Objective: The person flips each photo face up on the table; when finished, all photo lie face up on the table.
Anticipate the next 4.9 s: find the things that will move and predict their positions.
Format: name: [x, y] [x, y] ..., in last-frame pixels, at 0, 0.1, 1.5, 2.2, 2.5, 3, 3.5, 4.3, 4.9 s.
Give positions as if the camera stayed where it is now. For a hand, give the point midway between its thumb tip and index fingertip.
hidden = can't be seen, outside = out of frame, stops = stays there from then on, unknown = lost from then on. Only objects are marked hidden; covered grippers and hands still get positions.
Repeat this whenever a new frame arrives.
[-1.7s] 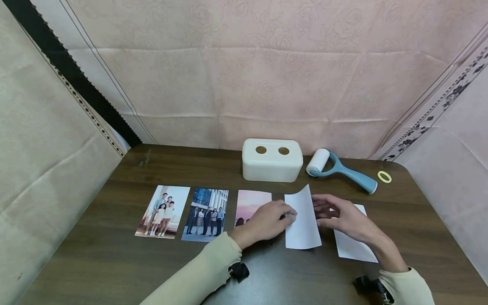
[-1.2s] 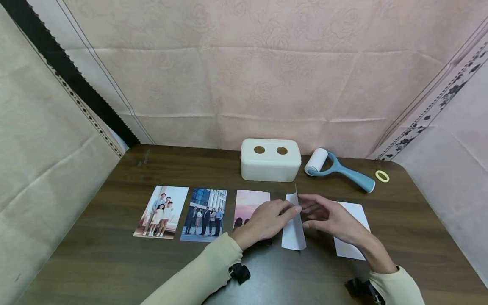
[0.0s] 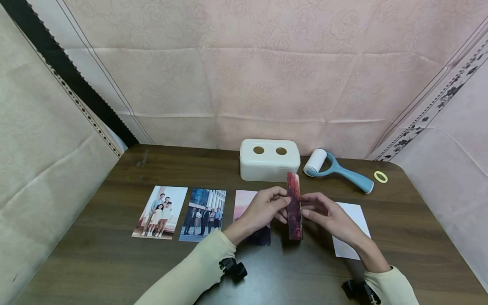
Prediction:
autumn forest photo: [294, 207] [294, 207] [296, 208] [297, 216] stops
left hand: [290, 199] [290, 199] [279, 198] [280, 208] [280, 210] [280, 212] [280, 214] [282, 212] [305, 213]
right hand: [300, 204] [300, 203] [310, 201] [308, 208] [307, 211] [306, 214] [305, 215] [305, 214] [325, 198]

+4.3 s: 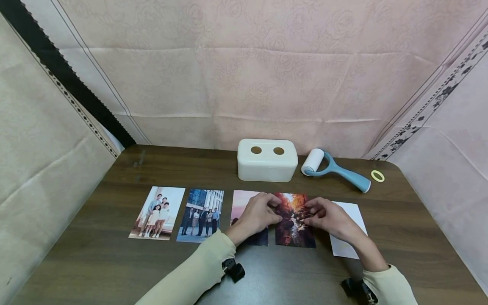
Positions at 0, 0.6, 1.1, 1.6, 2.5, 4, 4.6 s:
left hand: [280, 212] [302, 213] [321, 220] [331, 226] [340, 240] stops
right hand: [303, 213] [323, 197] [338, 198] [352, 203] [358, 214] [363, 218] [366, 222]

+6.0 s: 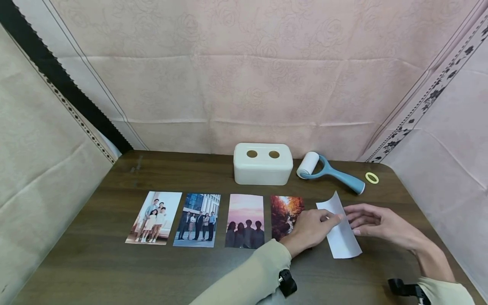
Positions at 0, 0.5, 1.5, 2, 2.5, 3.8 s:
left hand: [337, 217] [338, 218] [336, 217] [328, 213] [320, 217] [319, 224]

